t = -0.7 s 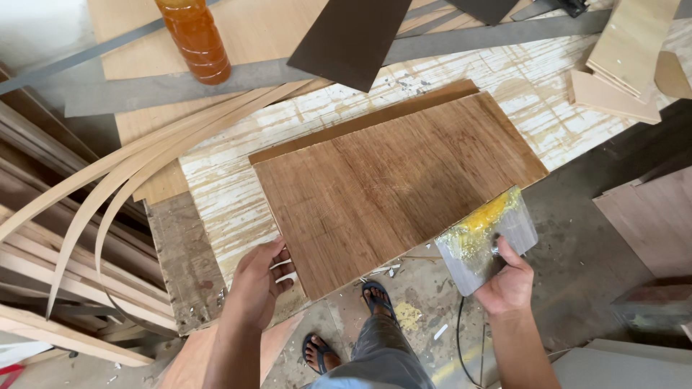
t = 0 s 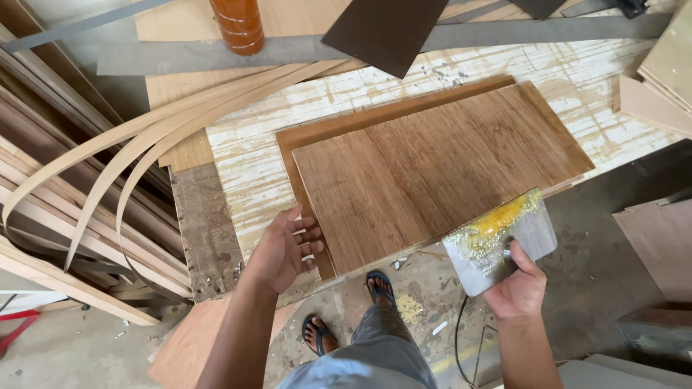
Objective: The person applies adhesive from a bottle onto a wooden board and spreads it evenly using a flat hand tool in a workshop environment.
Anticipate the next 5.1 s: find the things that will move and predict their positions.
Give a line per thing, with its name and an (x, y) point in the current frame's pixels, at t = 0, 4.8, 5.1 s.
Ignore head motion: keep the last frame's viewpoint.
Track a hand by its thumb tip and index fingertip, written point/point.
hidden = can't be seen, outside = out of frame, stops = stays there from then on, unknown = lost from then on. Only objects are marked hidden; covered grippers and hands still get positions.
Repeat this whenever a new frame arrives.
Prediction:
flat metal glue spreader: (500, 242) hidden (689, 128)
smooth brown plywood board: (438, 173) outside outside
left hand: (300, 212)/(313, 230) (393, 209)/(350, 194) (586, 257)/(586, 225)

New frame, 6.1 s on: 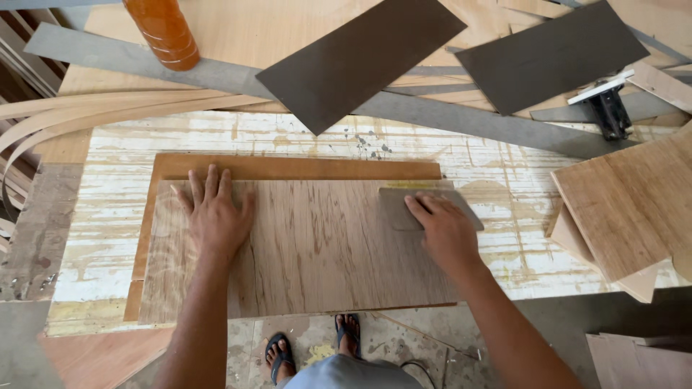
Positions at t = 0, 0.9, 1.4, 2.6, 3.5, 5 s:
flat metal glue spreader: (428, 209) (445, 196) (453, 343) (404, 218) (359, 221) (301, 227)
left hand: (251, 196)/(228, 177) (255, 197)/(227, 177) (254, 196)/(228, 178) (264, 202)/(245, 186) (261, 205)/(246, 188) (168, 265)/(141, 242)
right hand: (431, 231)/(408, 205) (455, 221)/(428, 197) (496, 352)/(451, 329) (416, 244)/(389, 214) (362, 244)/(343, 215) (316, 248)/(289, 215)

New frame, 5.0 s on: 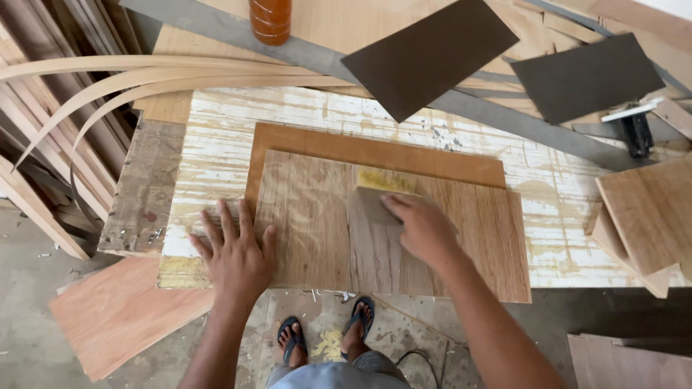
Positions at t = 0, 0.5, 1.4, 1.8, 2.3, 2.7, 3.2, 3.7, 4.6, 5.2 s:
flat metal glue spreader: (398, 209) (396, 291) (366, 197) (356, 235) (335, 211) (334, 197) (321, 289) (342, 192) (294, 122) (268, 203)
left hand: (277, 233)/(243, 210) (272, 233)/(241, 208) (263, 298)/(261, 249) (257, 295)/(254, 251) (262, 293)/(257, 247) (262, 292)/(258, 248) (260, 293)/(256, 249) (259, 290)/(255, 248) (256, 292)/(254, 253) (234, 284)/(231, 233)
right hand: (412, 229)/(386, 197) (437, 307)/(389, 286) (373, 220)/(351, 188) (386, 263)/(350, 230) (351, 242)/(333, 204) (348, 219)/(325, 185) (348, 311)/(315, 279) (365, 224)/(356, 203) (304, 149)/(304, 149) (288, 229)/(291, 234)

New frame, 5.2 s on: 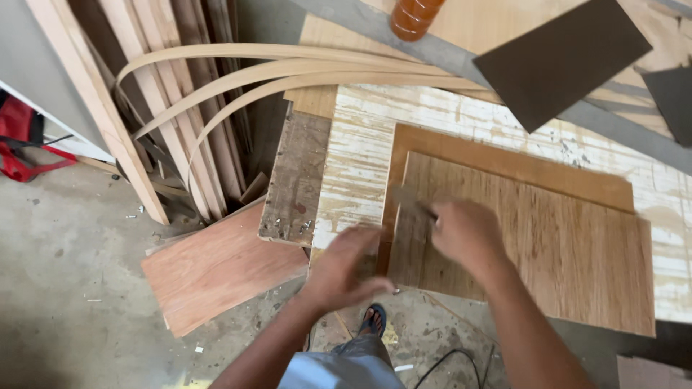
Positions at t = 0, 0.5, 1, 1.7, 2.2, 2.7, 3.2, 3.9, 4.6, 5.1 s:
flat metal glue spreader: (419, 207) (478, 277) (457, 178) (488, 253) (497, 187) (596, 278) (506, 301) outside (639, 308) (637, 308)
left hand: (391, 286)/(388, 236) (389, 275)/(393, 264) (391, 276)/(391, 268) (396, 254)/(397, 241) (399, 249)/(402, 238) (401, 251)/(404, 241) (396, 251)/(400, 242) stops
right hand: (441, 238)/(440, 242) (475, 299)/(477, 315) (473, 212)/(473, 213) (486, 287)/(478, 280) (508, 226)/(503, 217) (623, 300)/(592, 278) (509, 325)/(486, 309) outside (681, 342)/(636, 301) (659, 346)/(639, 317)

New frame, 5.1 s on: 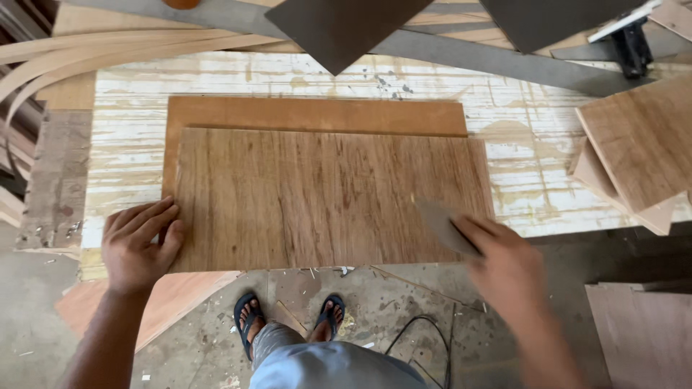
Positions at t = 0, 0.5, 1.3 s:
flat metal glue spreader: (447, 226) (387, 232) (405, 285)
left hand: (175, 221)/(175, 217) (175, 220)/(177, 218) (161, 205)/(160, 194)
right hand: (470, 259)/(449, 234) (412, 268)/(404, 263) (404, 297)/(408, 279)

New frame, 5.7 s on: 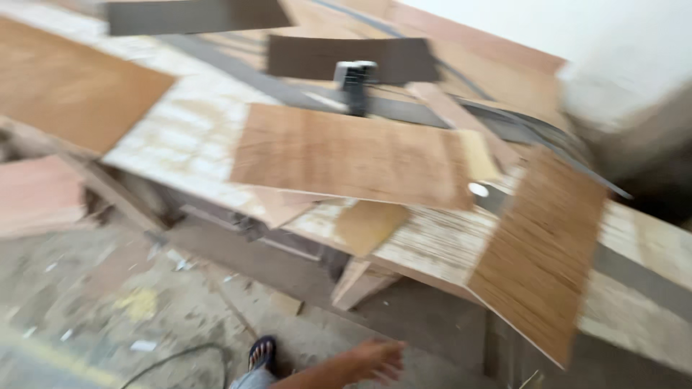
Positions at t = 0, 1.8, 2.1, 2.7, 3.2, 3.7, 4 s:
flat metal glue spreader: hidden hidden hidden hidden (99, 186) (85, 198) (92, 201)
left hand: (398, 346)/(400, 364) outside outside outside outside (58, 7)/(85, 19) (63, 12)/(91, 22)

